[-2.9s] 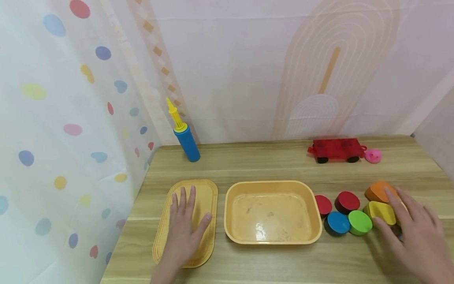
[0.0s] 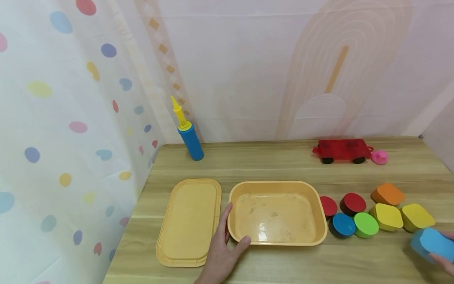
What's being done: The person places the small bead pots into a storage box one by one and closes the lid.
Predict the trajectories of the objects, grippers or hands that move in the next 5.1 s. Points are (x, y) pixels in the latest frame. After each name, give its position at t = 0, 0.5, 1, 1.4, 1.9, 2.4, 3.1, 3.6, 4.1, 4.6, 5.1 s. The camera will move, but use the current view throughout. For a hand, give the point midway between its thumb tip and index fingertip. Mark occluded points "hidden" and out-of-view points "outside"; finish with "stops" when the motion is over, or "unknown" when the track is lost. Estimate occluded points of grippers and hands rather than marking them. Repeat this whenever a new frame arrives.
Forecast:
light blue square bead pot: hidden (418, 236) (389, 221) (362, 213) (327, 207) (303, 203) (276, 207) (263, 206) (253, 204) (247, 202) (245, 201)

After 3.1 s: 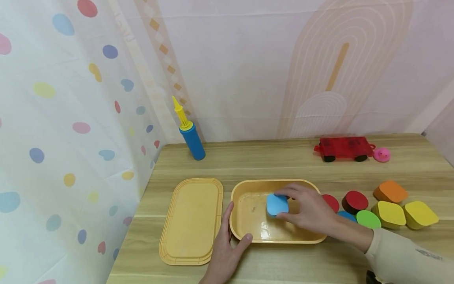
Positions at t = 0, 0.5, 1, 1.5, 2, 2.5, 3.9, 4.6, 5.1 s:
light blue square bead pot: (277, 205) (265, 205) (254, 202) (248, 201) stops
right hand: (265, 205) (252, 204) (243, 202) (239, 201) (238, 200) (238, 199) (253, 194) (268, 197) (281, 202)

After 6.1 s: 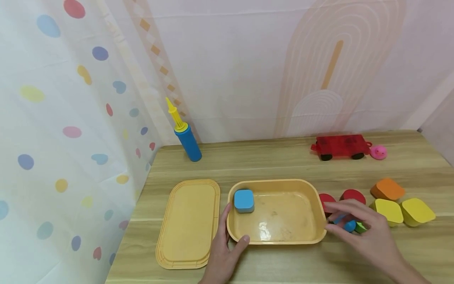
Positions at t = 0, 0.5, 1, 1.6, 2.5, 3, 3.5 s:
right hand: (314, 214) (347, 210) (385, 204) (408, 191) (411, 201) (407, 201) (408, 203)

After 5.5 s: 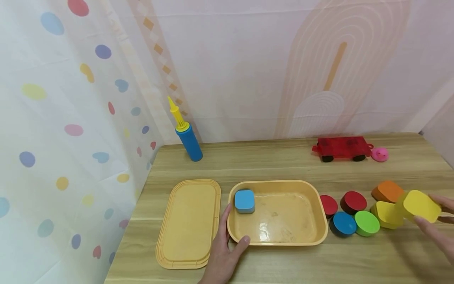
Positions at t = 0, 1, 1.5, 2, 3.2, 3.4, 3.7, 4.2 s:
yellow square bead pot: (419, 207) (364, 204) (339, 203) (315, 204) (279, 205) (276, 205) (272, 203) (266, 201)
right hand: (407, 201) (355, 205) (330, 204) (306, 205) (268, 204) (266, 203) (261, 201) (256, 199)

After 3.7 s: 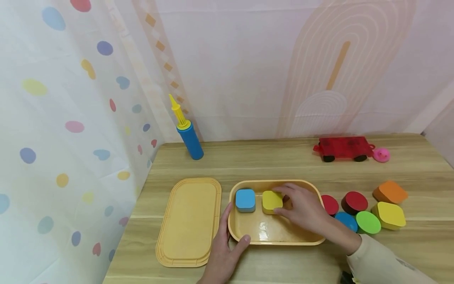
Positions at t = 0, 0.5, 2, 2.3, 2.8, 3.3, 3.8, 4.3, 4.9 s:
right hand: (262, 200) (256, 198) (259, 197) (262, 197) (277, 198) (293, 203) (308, 207) (326, 209) (352, 210)

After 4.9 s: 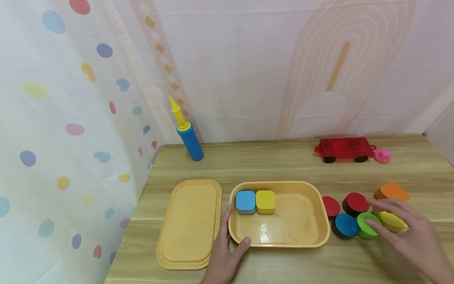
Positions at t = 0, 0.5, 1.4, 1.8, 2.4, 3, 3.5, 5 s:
yellow square bead pot: (392, 220) (392, 220) (393, 218) (395, 220) (410, 219) (386, 211) (346, 207) (292, 205)
right hand: (353, 211) (373, 208) (380, 214) (382, 219) (396, 215) (373, 208) (335, 208) (278, 204)

